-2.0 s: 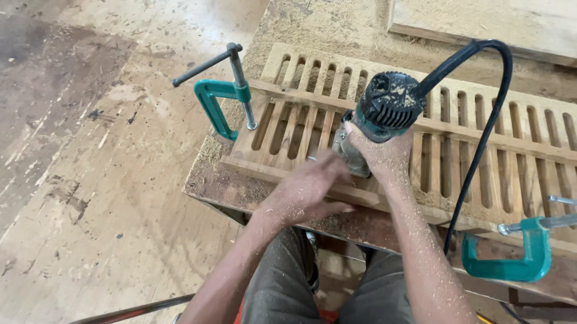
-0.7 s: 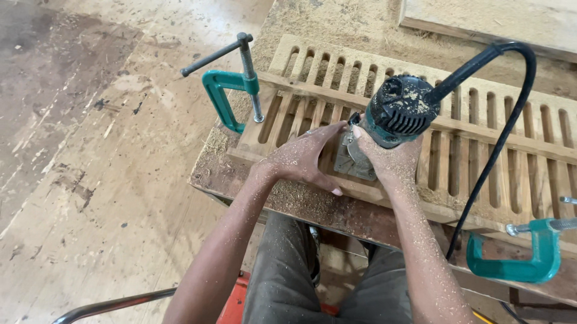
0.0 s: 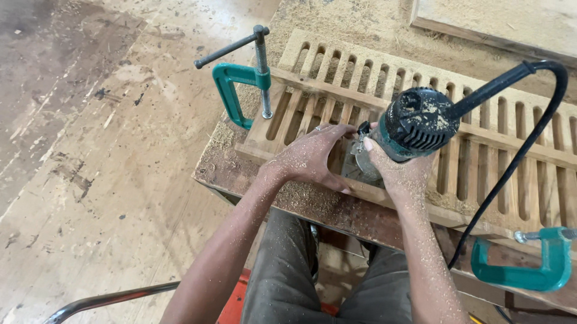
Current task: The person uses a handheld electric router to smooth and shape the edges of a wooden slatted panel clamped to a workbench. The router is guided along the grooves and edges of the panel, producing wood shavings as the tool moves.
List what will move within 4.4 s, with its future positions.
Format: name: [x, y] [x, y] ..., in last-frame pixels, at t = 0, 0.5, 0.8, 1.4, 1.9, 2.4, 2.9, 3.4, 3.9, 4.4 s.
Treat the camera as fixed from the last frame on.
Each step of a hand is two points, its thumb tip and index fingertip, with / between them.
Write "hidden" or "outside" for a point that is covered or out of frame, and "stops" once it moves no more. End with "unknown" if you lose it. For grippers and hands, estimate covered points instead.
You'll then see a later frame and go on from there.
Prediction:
teal and black handheld router: [401, 135] [402, 133] [403, 136] [399, 136] [400, 133] [400, 118] [401, 103] [402, 94] [404, 93] [402, 112]
left hand: [347, 193]/[356, 129] [348, 194]/[356, 132] [343, 198]/[353, 140] [342, 197]/[350, 140] [346, 199]/[351, 140] [347, 200]/[349, 131] [347, 201]/[350, 129] [346, 201]/[351, 127] [372, 180]/[356, 122] [370, 102]/[386, 93]
right hand: [360, 144]/[378, 129] [359, 148]/[387, 126] [355, 148]/[377, 126] [342, 156]/[373, 129] [341, 155]/[373, 126] [345, 142]/[380, 112] [349, 119]/[385, 97] [356, 114]/[390, 84] [355, 111]/[400, 76] [359, 138]/[398, 102]

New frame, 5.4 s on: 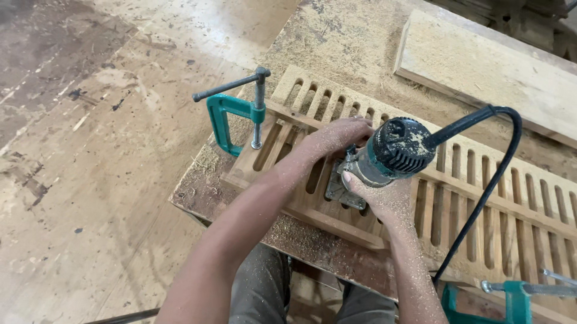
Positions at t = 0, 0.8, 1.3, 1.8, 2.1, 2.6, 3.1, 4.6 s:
teal and black handheld router: [382, 162] [386, 145] [387, 140] [388, 139] [393, 141] [394, 142] [390, 164] [384, 184]
left hand: [366, 150]/[375, 141] [328, 148]/[322, 160] [332, 183]/[336, 150] [338, 181]/[344, 152] [342, 185]/[346, 153] [343, 186]/[345, 154] [340, 194]/[341, 168] [328, 200]/[334, 192]
right hand: [339, 178]/[373, 148] [343, 158]/[375, 130] [348, 154]/[375, 126] [345, 154]/[377, 127] [355, 156]/[386, 131] [365, 138]/[388, 125] [359, 157]/[371, 147] [348, 177]/[379, 163]

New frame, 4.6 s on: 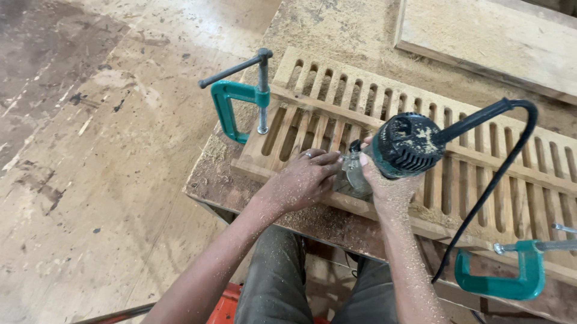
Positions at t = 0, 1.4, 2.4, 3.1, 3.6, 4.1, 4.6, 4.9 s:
teal and black handheld router: [391, 157] [392, 107] [471, 104] [474, 111] [467, 106] [438, 107] [412, 109] [409, 106]
left hand: [337, 178]/[343, 170] [360, 176]/[350, 155] [330, 136]/[326, 139] [353, 144]/[360, 146] [322, 94]/[329, 98] [335, 123]/[336, 136] [340, 124]/[341, 139] [357, 136]/[363, 131]
right hand: [355, 153]/[385, 136] [351, 109]/[378, 100] [448, 86]/[454, 85] [455, 94]/[457, 93] [449, 88]/[456, 85] [420, 90]/[432, 85] [397, 90]/[396, 96] [393, 92]/[391, 97]

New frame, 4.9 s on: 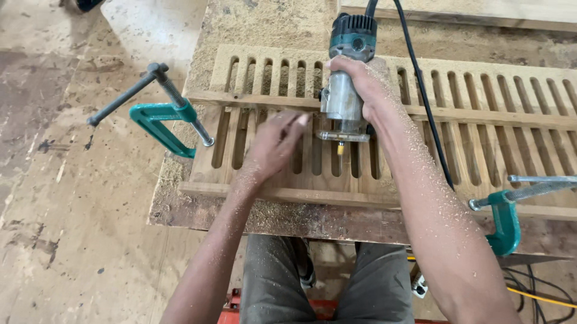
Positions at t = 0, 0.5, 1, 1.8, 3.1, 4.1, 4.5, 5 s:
teal and black handheld router: [349, 77] [349, 76] [350, 81] [352, 93] [358, 108] [358, 95] stops
left hand: [301, 124]/[308, 116] [335, 137]/[325, 125] [332, 149]/[322, 128] [331, 160]/[321, 131] [324, 167]/[316, 133] [324, 154]/[316, 122] [322, 152]/[318, 126] [328, 148]/[318, 120]
right hand: [325, 67]/[330, 71] [327, 67]/[327, 71] [327, 74]/[327, 73] [322, 90]/[347, 61] [319, 113]/[344, 91] [318, 97]/[336, 82] [323, 94]/[352, 73] [329, 94]/[364, 68]

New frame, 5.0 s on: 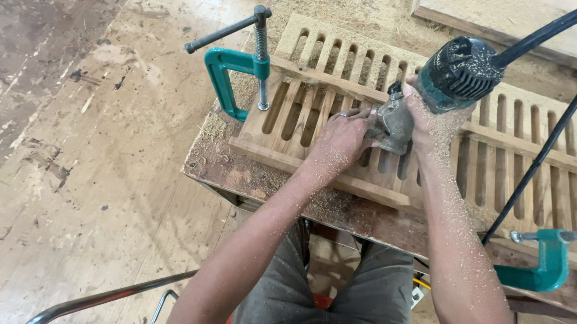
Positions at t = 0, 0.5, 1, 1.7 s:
right hand: [406, 87]/[454, 69] [404, 83]/[439, 67] [405, 82]/[431, 71] [406, 87]/[438, 69]

